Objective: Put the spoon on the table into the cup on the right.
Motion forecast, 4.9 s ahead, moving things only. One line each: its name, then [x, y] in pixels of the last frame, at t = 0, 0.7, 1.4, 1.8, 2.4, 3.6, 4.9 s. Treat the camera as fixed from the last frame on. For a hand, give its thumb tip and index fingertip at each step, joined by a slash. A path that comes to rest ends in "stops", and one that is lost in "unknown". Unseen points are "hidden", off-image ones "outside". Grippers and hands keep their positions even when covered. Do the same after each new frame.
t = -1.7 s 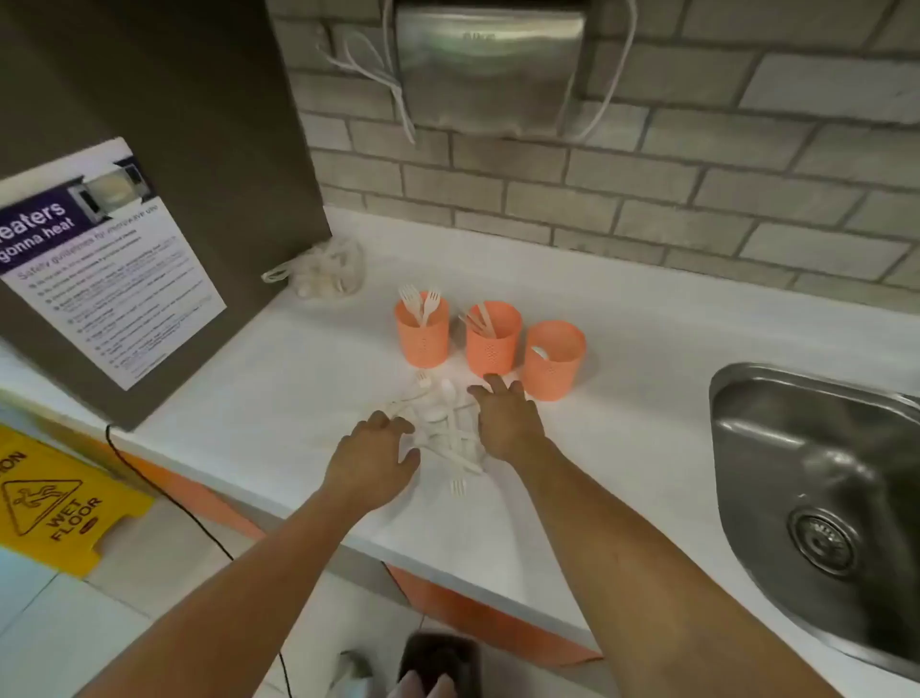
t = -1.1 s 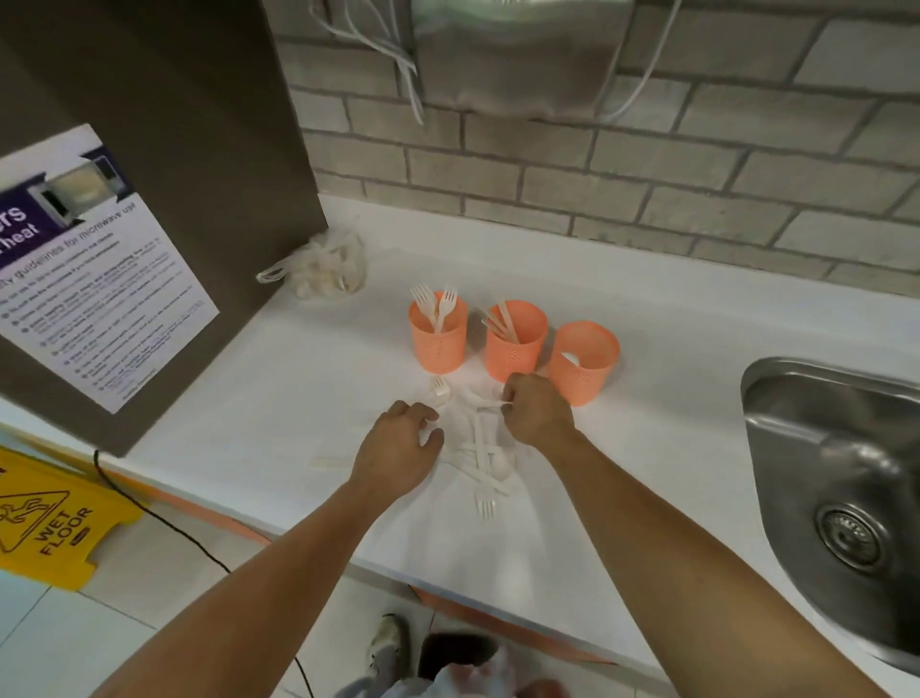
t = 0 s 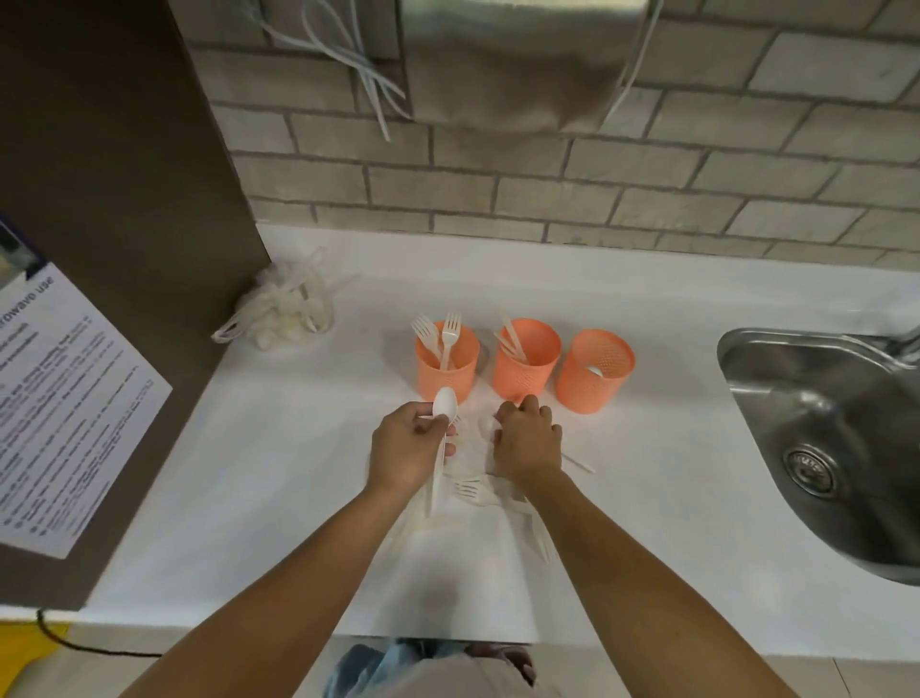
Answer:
white plastic spoon: [440, 439] [468, 422] [532, 422] [613, 344] [599, 358] stops
white plastic spoon: [492, 430] [496, 412] [536, 422] [614, 341] [598, 361] stops
white plastic spoon: hidden hidden hidden [588, 450] [588, 450] [533, 469] [519, 450]
white plastic spoon: hidden [550, 478] [550, 478] [550, 478] [550, 478] [555, 446] [575, 420]
left hand: [440, 416]/[444, 410] [470, 404]/[471, 400] [547, 410]/[522, 386] [564, 411]/[543, 386] [542, 443]/[529, 420] [517, 447]/[522, 464] [505, 434]/[514, 442]
right hand: [501, 436]/[503, 416] [515, 380]/[508, 367] [550, 379]/[541, 374] [651, 309]/[646, 305] [625, 352]/[618, 329] [517, 478]/[524, 468] [582, 430]/[580, 422]

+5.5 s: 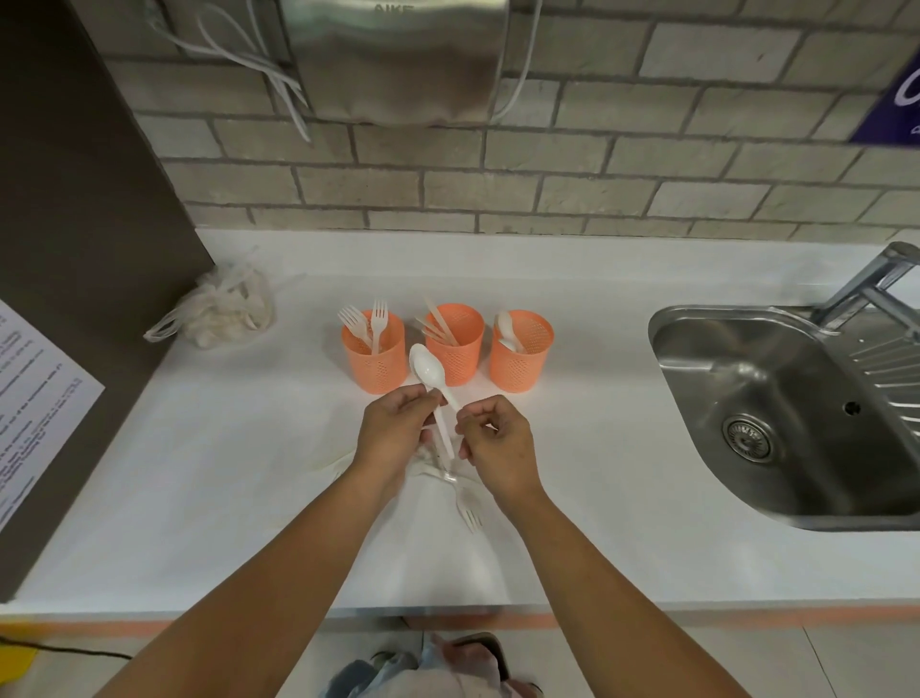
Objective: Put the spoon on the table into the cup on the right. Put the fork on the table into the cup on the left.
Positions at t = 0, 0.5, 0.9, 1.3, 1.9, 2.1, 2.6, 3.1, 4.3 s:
white plastic spoon: [437, 406] [443, 395] [461, 401] [492, 364] [518, 335] [525, 330] stops
white plastic spoon: [446, 393] [453, 396] [466, 402] [498, 369] [510, 334] stops
white plastic fork: [463, 498] [463, 498] [463, 498] [463, 498] [463, 498] [463, 498] [463, 498] [434, 450] [473, 390]
left hand: [436, 394]/[444, 397] [449, 389]/[450, 384] [467, 396]/[473, 391] [471, 395]/[466, 382] [453, 427]/[447, 406] [442, 426]/[434, 403] [412, 435]/[407, 414] [391, 453]/[389, 434] [403, 429]/[407, 420]
right hand: [466, 420]/[465, 421] [472, 378]/[471, 373] [478, 357]/[469, 351] [512, 316]/[500, 314] [548, 322]/[527, 313] [544, 319]/[527, 305] [486, 378]/[473, 365] [458, 461]/[449, 441] [472, 392]/[475, 390]

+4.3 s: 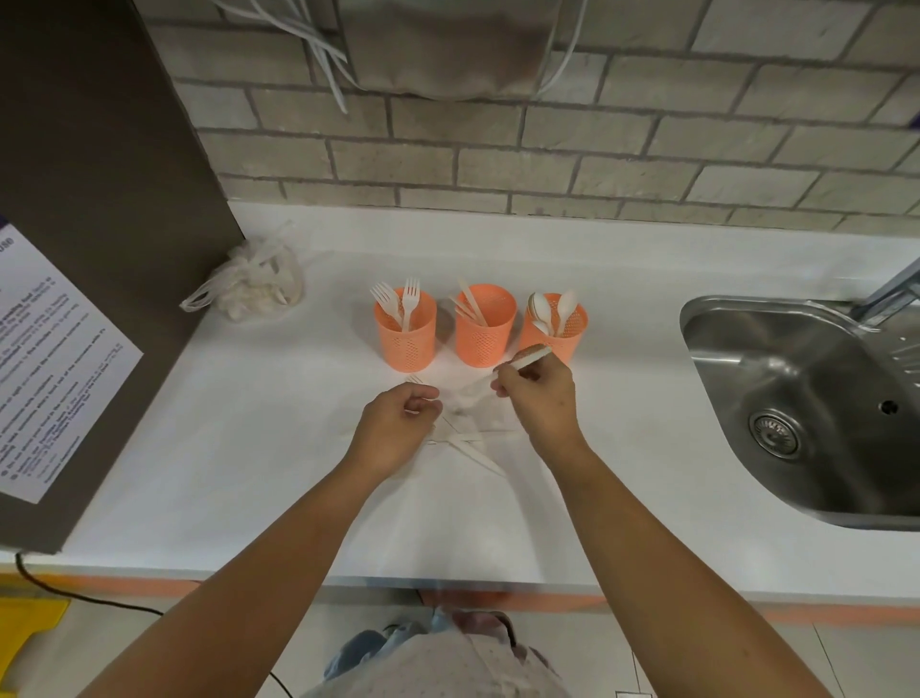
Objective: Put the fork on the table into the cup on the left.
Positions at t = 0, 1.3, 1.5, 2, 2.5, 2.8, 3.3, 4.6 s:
white plastic fork: [513, 368] [381, 424] [383, 428] [391, 422] [368, 426] [373, 430] [393, 418] [407, 327]
white plastic fork: [474, 455] [449, 431] [446, 418] [418, 422] [388, 429] [393, 431] [411, 417] [413, 327]
white plastic fork: hidden hidden hidden hidden [457, 431] [458, 429] [428, 380] [418, 325]
left hand: [435, 406]/[439, 398] [374, 396]/[380, 390] [376, 399]/[381, 391] [387, 405]/[392, 413] [360, 392]/[364, 392] [368, 394]/[372, 395] [387, 382]/[394, 385] [385, 303]/[389, 289]
right hand: [506, 372]/[509, 371] [477, 439]/[461, 431] [460, 424]/[459, 416] [416, 426]/[412, 412] [476, 439]/[467, 422] [475, 430]/[470, 425] [438, 385]/[446, 389] [415, 300]/[409, 300]

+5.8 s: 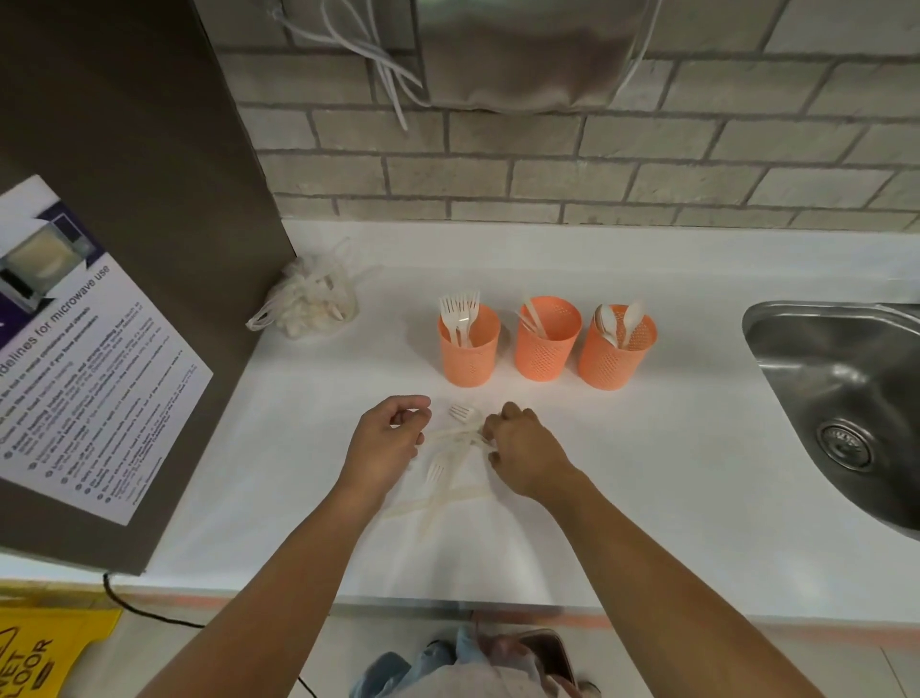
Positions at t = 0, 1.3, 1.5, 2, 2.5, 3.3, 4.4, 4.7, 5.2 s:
white plastic fork: [436, 463] [415, 446] [424, 451] [397, 395] [387, 378] [409, 372] [412, 315] [421, 318] [474, 283]
white plastic fork: [474, 423] [469, 422] [476, 410] [476, 411] [453, 378] [453, 367] [489, 265] [464, 321] [464, 321]
left hand: [419, 409]/[430, 400] [430, 433]/[409, 444] [449, 472]/[421, 447] [405, 405]/[385, 423] [410, 372]/[408, 390] [439, 339]/[445, 357] [413, 290]/[439, 300] [422, 281]/[436, 279] [452, 283]/[442, 276]
right hand: [496, 450]/[492, 434] [478, 413]/[479, 410] [480, 404]/[479, 402] [486, 410]/[485, 414] [456, 376]/[446, 367] [455, 372]/[442, 361] [498, 251]/[490, 244] [490, 286]/[472, 256] [489, 248]/[482, 249]

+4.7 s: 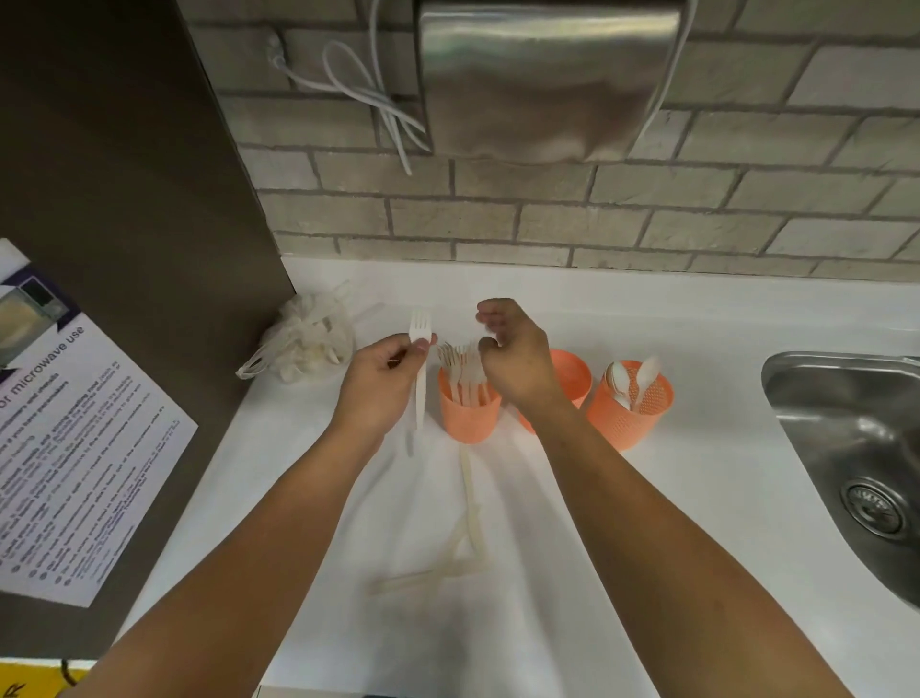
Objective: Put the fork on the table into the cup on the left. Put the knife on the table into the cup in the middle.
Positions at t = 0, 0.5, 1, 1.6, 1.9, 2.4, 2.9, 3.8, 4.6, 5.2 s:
white plastic fork: [420, 374] [477, 338] [469, 375] stops
cream plastic knife: [444, 558] [444, 558] [444, 558] [454, 527] [438, 505] [412, 471] [390, 467] [401, 422] [453, 364] [470, 348]
cream plastic knife: [470, 501] [470, 501] [470, 501] [465, 487] [484, 480] [473, 464] [428, 486] [429, 437] [479, 375] [502, 375]
cream plastic knife: [430, 576] [430, 576] [430, 576] [430, 576] [430, 576] [430, 576] [430, 576] [505, 463] [600, 332] [541, 376]
left hand: [421, 340]/[436, 338] [453, 343]/[443, 333] [449, 469]/[438, 469] [451, 558]/[444, 553] [424, 530]/[425, 525] [416, 491]/[426, 499] [426, 477]/[429, 479] [422, 436]/[434, 437] [490, 365]/[500, 375] [519, 353]/[514, 348]
right hand: [494, 345]/[475, 312] [493, 307]/[486, 307] [482, 397]/[481, 394] [481, 499]/[460, 469] [506, 491]/[493, 477] [481, 487]/[490, 491] [437, 506]/[440, 513] [521, 494]/[515, 487] [610, 345]/[602, 347] [574, 340]/[581, 333]

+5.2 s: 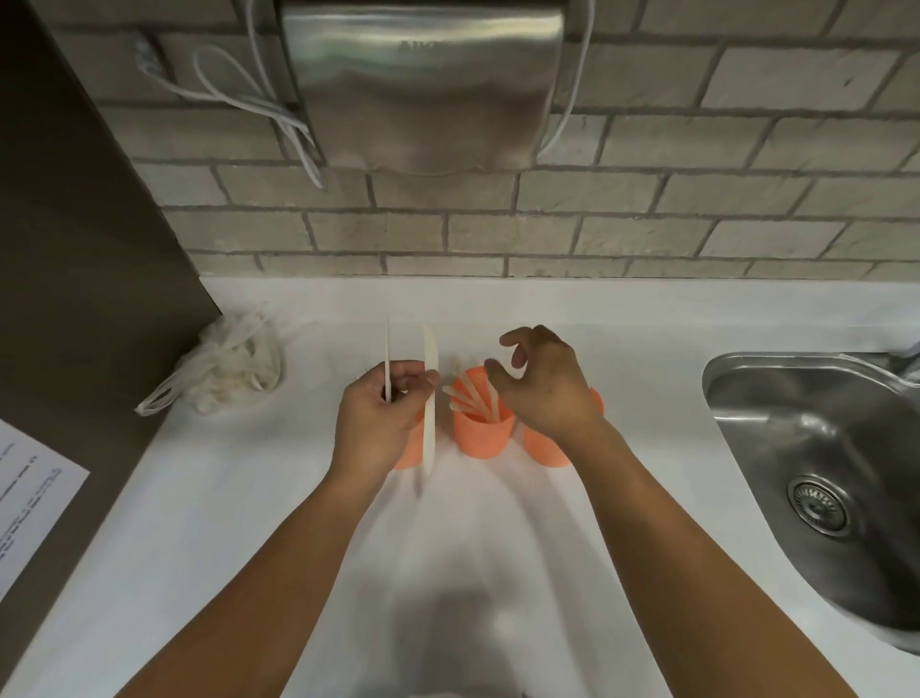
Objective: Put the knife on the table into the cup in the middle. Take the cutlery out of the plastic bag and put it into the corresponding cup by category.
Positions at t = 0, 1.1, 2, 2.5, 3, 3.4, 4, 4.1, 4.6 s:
cream plastic knife: [387, 371] [417, 346] [511, 321] [483, 382] stops
cream plastic knife: [430, 396] [499, 333] [477, 383] stops
clear plastic bag of cutlery: [226, 366] [226, 366] [226, 366] [226, 366] [237, 352] [252, 368] [261, 482] [274, 513] [390, 617]
left hand: [432, 377]/[427, 371] [429, 358]/[446, 353] [444, 381]/[454, 375] [388, 376]/[402, 364] [232, 359]/[213, 329] [227, 386]/[237, 380] [235, 530]/[238, 533] [249, 570]/[254, 564] [352, 632]/[363, 632]
right hand: [493, 359]/[502, 350] [525, 300]/[517, 301] [539, 294]/[533, 295] [466, 363]/[460, 337] [344, 508]/[337, 514] [356, 508]/[343, 515] [322, 514]/[305, 514] [317, 509]/[294, 504] [391, 586]/[376, 567]

